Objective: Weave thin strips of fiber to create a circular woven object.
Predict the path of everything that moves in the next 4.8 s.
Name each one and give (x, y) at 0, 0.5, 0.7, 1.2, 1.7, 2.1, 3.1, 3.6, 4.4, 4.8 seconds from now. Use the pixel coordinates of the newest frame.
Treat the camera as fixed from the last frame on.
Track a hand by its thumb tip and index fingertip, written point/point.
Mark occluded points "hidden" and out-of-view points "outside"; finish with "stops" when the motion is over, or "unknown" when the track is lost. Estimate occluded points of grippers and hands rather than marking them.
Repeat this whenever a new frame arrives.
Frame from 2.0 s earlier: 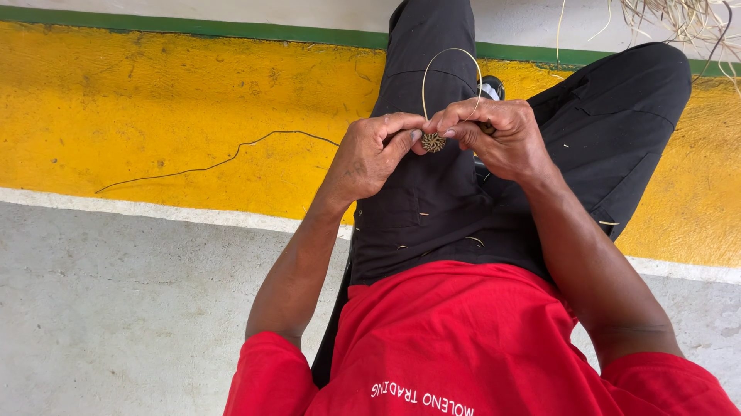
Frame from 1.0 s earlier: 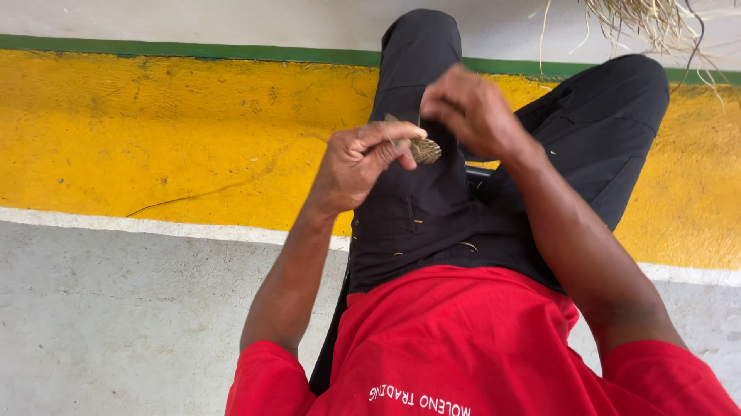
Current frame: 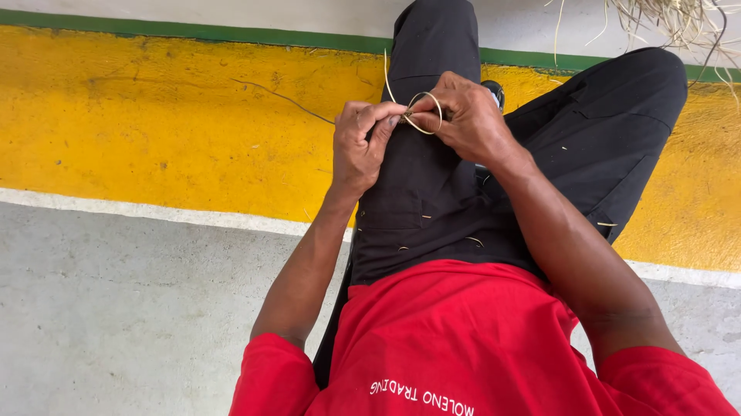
small round woven fiber piece: (406, 114) (403, 118) (403, 120) (412, 118) (417, 130) (405, 120) (402, 125) (409, 132) (404, 128) (412, 141)
thin pale fiber strip: (431, 104) (389, 83) (417, 133) (396, 92) (391, 74) (445, 15) (430, 27) (438, 37) (446, 38) (455, 57)
awl with wooden handle and blue end: hidden hidden (460, 85) hidden hidden hidden (449, 159) (441, 160) stops
left hand: (396, 117)/(399, 108) (400, 117)/(401, 96) (403, 124)/(411, 112) (406, 122)/(414, 111) (407, 126)/(414, 117) (398, 111)/(398, 91) (405, 131)/(403, 122) (413, 142)/(412, 128) (411, 136)/(407, 123) (412, 149)/(415, 138)
right hand: (412, 118)/(415, 111) (418, 126)/(414, 122) (420, 103)/(413, 78) (383, 29)/(384, 29) (381, 22)/(390, 27) (424, 109)/(430, 109) (438, 168)/(427, 142) (424, 165)/(426, 144) (424, 159)/(420, 130) (427, 166)/(430, 141)

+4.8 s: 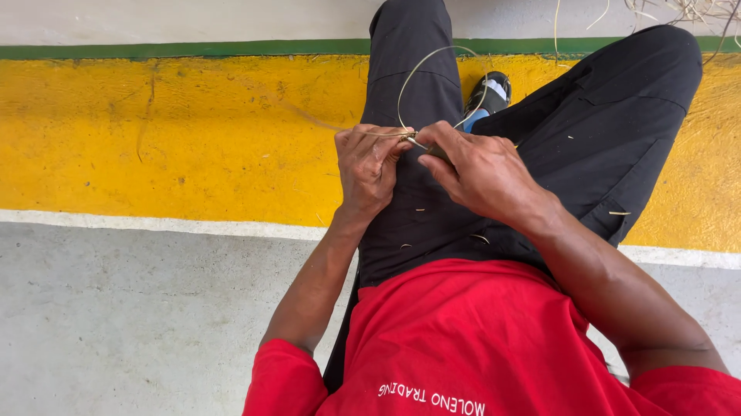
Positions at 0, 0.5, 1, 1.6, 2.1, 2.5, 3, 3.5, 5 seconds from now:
small round woven fiber piece: (408, 136) (409, 128) (421, 126) (424, 134) (420, 127) (414, 129) (413, 127) (409, 135) (388, 128)
thin pale fiber strip: (445, 49) (410, 11) (499, 33) (500, 85) (429, 19) (444, 47) (444, 57) (399, 93) (376, 99)
awl with wooden handle and blue end: (438, 153) (458, 103) (576, 61) (472, 107) (491, 122) (471, 136) (463, 142) (448, 118) (431, 115)
left hand: (408, 144)/(410, 133) (410, 136)/(415, 123) (423, 135)/(426, 115) (429, 144)/(427, 122) (421, 137)/(417, 113) (421, 137)/(419, 113) (422, 137)/(418, 113) (405, 145)/(408, 121) (378, 130)/(380, 120)
right hand: (424, 161)/(425, 136) (428, 107)/(437, 100) outside/(611, 17) (425, 107)/(427, 99) (441, 115)/(458, 96) (429, 127)/(429, 117) (423, 135)/(425, 126) (413, 128)/(406, 122) (397, 121)/(396, 109)

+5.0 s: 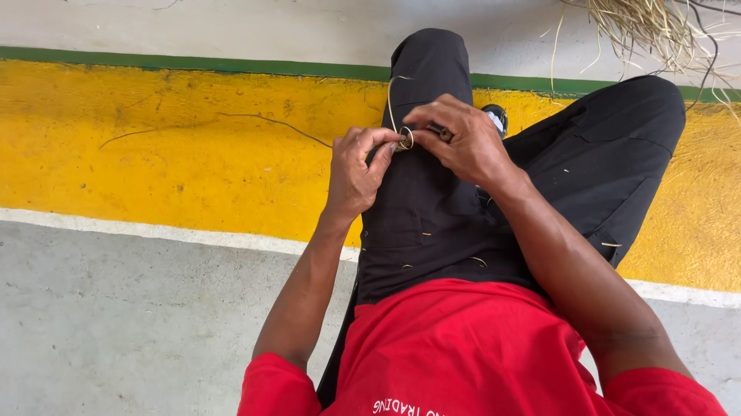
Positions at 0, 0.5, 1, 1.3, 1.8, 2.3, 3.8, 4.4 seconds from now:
small round woven fiber piece: (402, 143) (400, 144) (415, 155) (421, 163) (391, 144) (388, 148) (395, 152) (389, 146)
thin pale fiber strip: (393, 116) (403, 153) (401, 119) (399, 119) (391, 90) (411, 123) (404, 140) (411, 104)
awl with wooden handle and blue end: (443, 134) (438, 154) (451, 146) (459, 141) (477, 130) (438, 151) (441, 150) (442, 145)
left hand: (392, 144)/(394, 135) (398, 145)/(399, 130) (413, 161)/(419, 150) (413, 158)/(421, 151) (387, 144)/(390, 137) (380, 143)/(389, 133) (368, 153)/(363, 139) (374, 129)/(355, 135)
right hand: (411, 137)/(411, 126) (415, 149)/(412, 142) (377, 66)/(401, 76) (342, 37)/(358, 29) (431, 137)/(433, 124) (408, 151)/(405, 141) (409, 150)/(406, 143) (407, 141)/(402, 141)

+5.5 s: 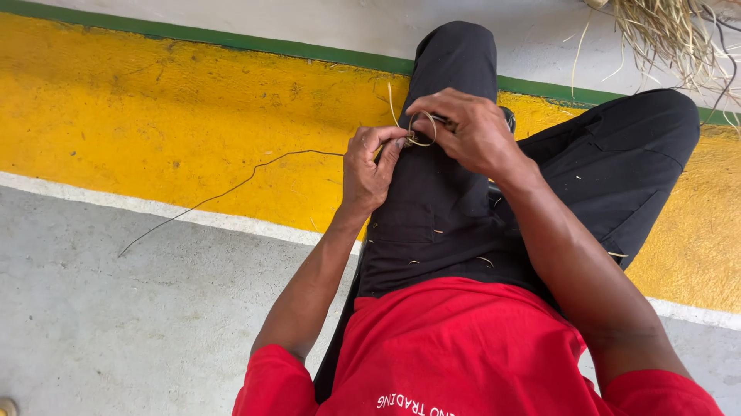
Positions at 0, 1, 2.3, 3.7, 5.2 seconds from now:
small round woven fiber piece: (406, 140) (427, 157) (436, 153) (433, 165) (469, 171)
thin pale fiber strip: (421, 116) (432, 174) (454, 82) (466, 117) (450, 145)
awl with wooden handle and blue end: (449, 125) hidden (505, 154) (477, 167) (499, 166)
left hand: (402, 139)/(403, 131) (415, 158)/(422, 149) (426, 144)/(433, 139) (430, 154)/(436, 148) (455, 158)/(466, 151)
right hand: (416, 124)/(414, 108) (401, 124)/(401, 121) (459, 154)/(456, 146) (446, 168)/(442, 155) (470, 160)/(461, 154)

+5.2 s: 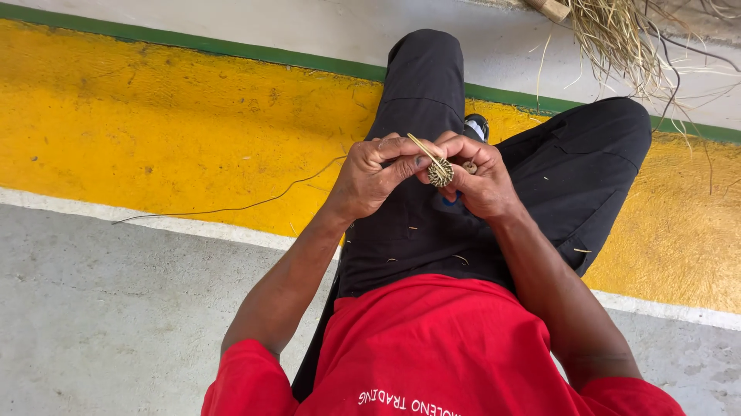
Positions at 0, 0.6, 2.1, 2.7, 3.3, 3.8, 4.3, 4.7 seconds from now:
small round woven fiber piece: (440, 173) (430, 159) (402, 148) (394, 138) (397, 143) (404, 142) (404, 152) (404, 150)
thin pale fiber strip: (423, 148) (408, 133) (427, 149) (414, 150) (412, 151) (417, 174) (413, 171) (413, 168)
awl with wooden handle and blue end: (468, 169) (468, 160) (475, 144) (455, 145) (436, 146) (425, 128) (414, 111) (422, 120)
left hand: (427, 160)/(438, 154) (415, 149)/(427, 138) (395, 145)/(408, 140) (385, 140)/(390, 135) (394, 145)/(397, 138) (394, 148)/(401, 140) (395, 156)/(404, 147) (397, 156)/(404, 145)
right hand: (441, 163)/(432, 157) (438, 158)/(429, 149) (441, 129)/(438, 133) (401, 143)/(405, 135) (406, 132)/(409, 128) (399, 125)/(388, 110) (385, 125)/(384, 120) (395, 137)/(386, 125)

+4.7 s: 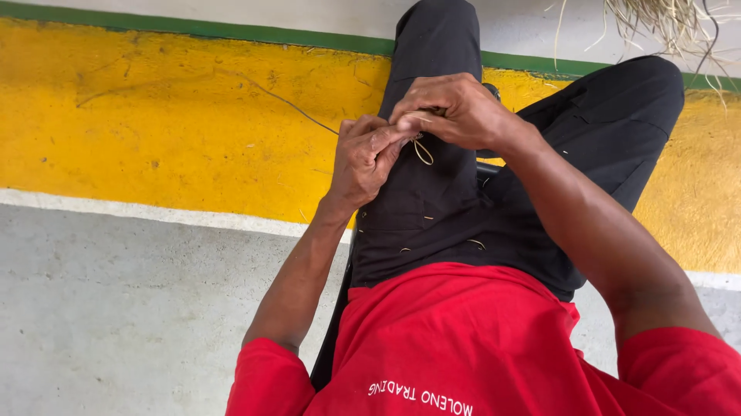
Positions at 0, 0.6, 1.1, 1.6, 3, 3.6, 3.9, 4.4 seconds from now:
small round woven fiber piece: (413, 135) (424, 148) (407, 136) (400, 121) (410, 131) (408, 133) (407, 137) (413, 127)
thin pale fiber strip: (424, 154) (393, 92) (426, 16) (427, 31) (432, 64) (436, 74) (435, 71) (438, 39)
awl with wooden handle and blue end: (430, 102) (445, 117) (458, 130) (457, 143) (438, 156) (435, 156) (434, 154) (445, 97)
left hand: (406, 142)/(413, 130) (413, 142)/(419, 133) (399, 129)/(395, 101) (404, 126)/(404, 117) (414, 139)/(411, 124) (414, 138)/(410, 122) (412, 141)/(413, 131) (419, 137)/(423, 127)
right hand: (402, 124)/(392, 111) (358, 18)/(365, 15) (418, 138)/(417, 135) (422, 152)/(434, 117) (428, 166)/(419, 134) (429, 166)/(417, 132) (428, 159)/(421, 131) (409, 93)/(401, 92)

